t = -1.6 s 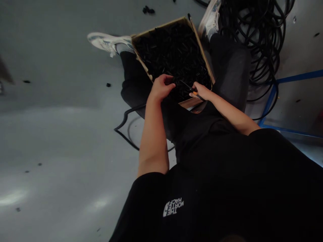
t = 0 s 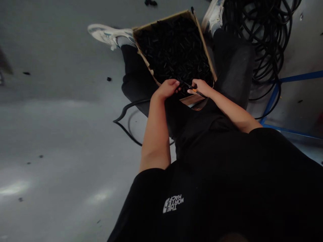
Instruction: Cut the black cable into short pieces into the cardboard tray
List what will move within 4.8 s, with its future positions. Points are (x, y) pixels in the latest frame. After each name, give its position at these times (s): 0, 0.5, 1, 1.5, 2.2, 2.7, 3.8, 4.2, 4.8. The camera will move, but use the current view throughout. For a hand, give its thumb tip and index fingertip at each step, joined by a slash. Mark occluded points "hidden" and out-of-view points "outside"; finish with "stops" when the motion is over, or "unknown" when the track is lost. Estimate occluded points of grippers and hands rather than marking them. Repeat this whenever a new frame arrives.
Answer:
long black cable: (126, 108) (126, 109) (131, 110) (134, 108) (138, 109) (138, 109) (134, 113) (138, 112) (133, 109)
left hand: (181, 81)/(179, 88) (180, 75)/(180, 81) (181, 70)/(176, 73) (182, 81)/(176, 79) (183, 82)/(177, 83) (180, 80)/(176, 88) (179, 76)/(175, 80) (184, 78)/(179, 79) (187, 88)/(185, 85)
right hand: (186, 93)/(193, 88) (185, 90)/(193, 87) (190, 91)/(190, 86) (187, 89)/(192, 87) (186, 91)/(187, 86) (186, 91)/(188, 87) (189, 95)/(189, 90) (188, 93)/(190, 90) (187, 89)/(191, 89)

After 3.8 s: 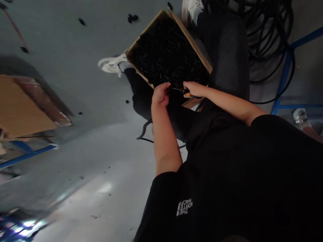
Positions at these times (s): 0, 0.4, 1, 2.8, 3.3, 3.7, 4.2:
black and orange scissors: (184, 91) (184, 90) (186, 88) (185, 89) (187, 89) (186, 88) (190, 87)
left hand: (172, 80)/(171, 85) (176, 81)/(173, 83) (184, 89)/(182, 86) (177, 81)/(174, 82) (185, 88)/(183, 89) (181, 85)/(180, 91) (189, 87)/(186, 85)

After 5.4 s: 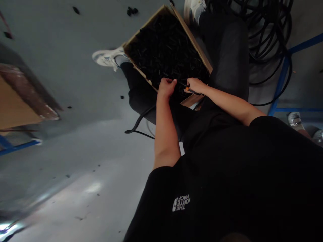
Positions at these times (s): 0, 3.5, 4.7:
long black cable: (141, 117) hidden (126, 136)
black and orange scissors: (187, 87) (191, 82) (186, 93)
right hand: (187, 91)/(187, 88) (183, 84)/(191, 82) (183, 104)/(183, 87)

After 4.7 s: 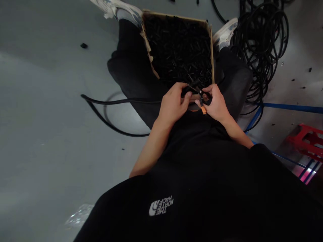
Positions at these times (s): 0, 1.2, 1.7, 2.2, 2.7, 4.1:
long black cable: (107, 103) (123, 96) (117, 97) (97, 98) (104, 94) (123, 95)
black and orange scissors: (200, 95) (192, 110) (197, 105) (192, 80) (195, 88) (197, 94)
left hand: (191, 92)/(189, 87) (177, 108)/(181, 100) (177, 97)/(180, 88) (187, 77)/(188, 73) (187, 78)/(186, 76) (185, 76)/(182, 80)
right hand: (193, 102)/(200, 89) (197, 104)/(198, 105) (196, 106)/(200, 102) (188, 82)/(193, 79) (188, 88)/(195, 86) (196, 102)/(196, 92)

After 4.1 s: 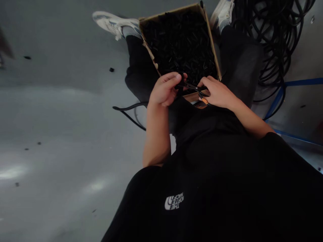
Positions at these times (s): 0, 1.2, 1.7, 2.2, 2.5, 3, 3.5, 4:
long black cable: (132, 107) (132, 110) (122, 113) (120, 102) (123, 101) (126, 108) (123, 106) (119, 97)
black and orange scissors: (199, 91) (200, 83) (199, 79) (198, 81) (200, 82) (200, 83) (200, 82) (198, 85)
left hand: (182, 75)/(180, 80) (197, 80)/(194, 80) (197, 71)/(193, 73) (193, 72)/(190, 76) (185, 64)/(184, 69) (191, 72)/(188, 70) (196, 76)/(194, 76) (196, 80)/(195, 82)
right hand: (200, 98)/(198, 89) (188, 84)/(200, 84) (185, 79)/(199, 80) (188, 85)/(198, 82) (200, 90)/(201, 83) (190, 88)/(199, 85) (188, 80)/(199, 80) (189, 85)/(198, 83)

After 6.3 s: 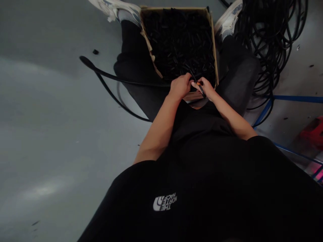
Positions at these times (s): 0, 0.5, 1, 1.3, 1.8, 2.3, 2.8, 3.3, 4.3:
long black cable: (111, 77) (113, 62) (114, 69) (115, 74) (116, 73) (112, 73) (112, 73) (112, 74) (118, 73)
left hand: (193, 82)/(193, 79) (194, 80)/(190, 86) unknown
right hand: (184, 82)/(196, 83) (185, 85)/(196, 85) (191, 91)/(195, 87) (189, 90)/(196, 86) (185, 81)/(196, 82) (184, 82)/(196, 83) (183, 86)/(195, 84) (184, 83)/(196, 82) (188, 85)/(196, 82)

